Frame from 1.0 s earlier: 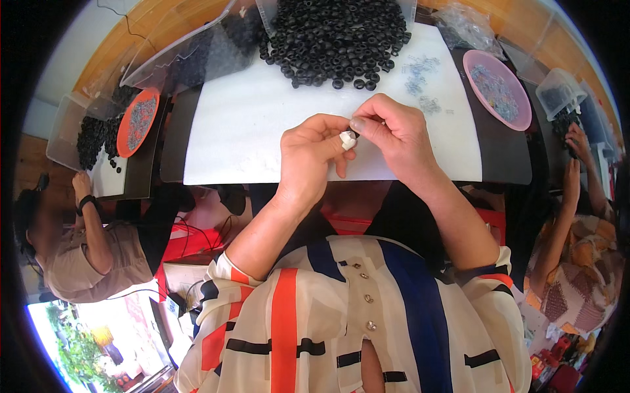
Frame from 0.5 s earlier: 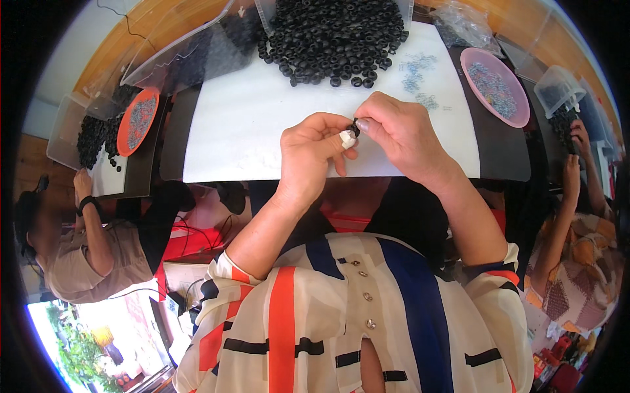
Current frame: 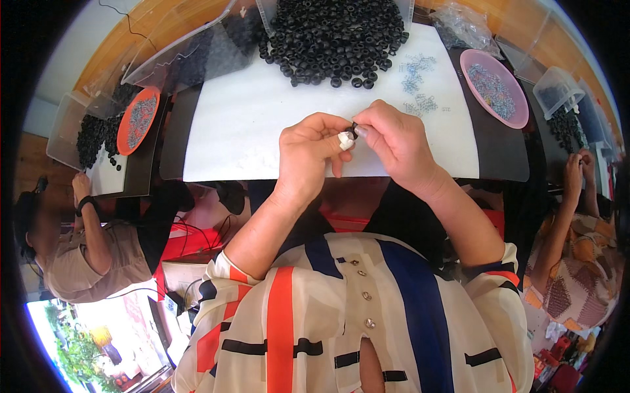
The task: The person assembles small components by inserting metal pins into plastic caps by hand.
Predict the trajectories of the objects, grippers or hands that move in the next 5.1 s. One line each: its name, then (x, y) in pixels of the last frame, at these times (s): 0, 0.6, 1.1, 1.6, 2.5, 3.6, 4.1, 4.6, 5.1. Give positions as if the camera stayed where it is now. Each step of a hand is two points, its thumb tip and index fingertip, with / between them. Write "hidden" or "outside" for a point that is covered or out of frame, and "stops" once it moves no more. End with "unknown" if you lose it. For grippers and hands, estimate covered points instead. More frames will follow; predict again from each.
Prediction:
small black plastic cap: (351, 133) (353, 133) (349, 130) (350, 129) (353, 143) (354, 155) (358, 146) (350, 145) (352, 142)
small metal pin: (354, 125) (355, 128) hidden hidden hidden (353, 153) hidden hidden hidden
left hand: (347, 134)/(350, 130) (349, 137)/(349, 132) (343, 131)/(345, 124) (344, 131)/(352, 129) (349, 143)/(356, 145) (350, 149)/(356, 151) (332, 140)/(336, 129) (343, 147)/(353, 138) (344, 134)/(353, 134)
right hand: (367, 132)/(364, 125) (358, 143)/(367, 132) (351, 146)/(361, 134) (345, 136)/(360, 125) (342, 145)/(363, 138) (341, 151)/(360, 146) (355, 159)/(359, 144) (358, 157)/(365, 140) (356, 150)/(362, 128)

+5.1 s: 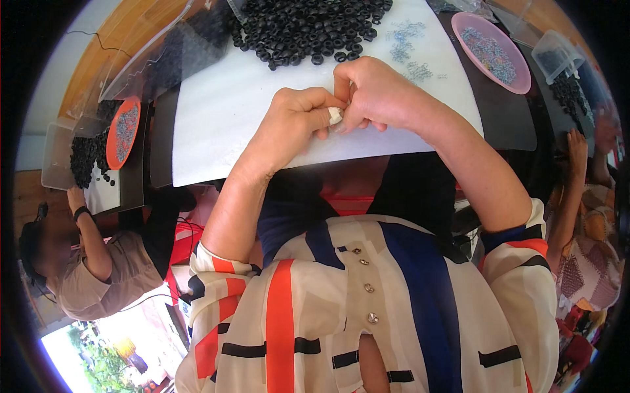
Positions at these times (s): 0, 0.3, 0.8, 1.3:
right hand: (346, 129)/(350, 106) (343, 121)/(352, 99) (355, 112)/(350, 105) (356, 113)/(351, 105)

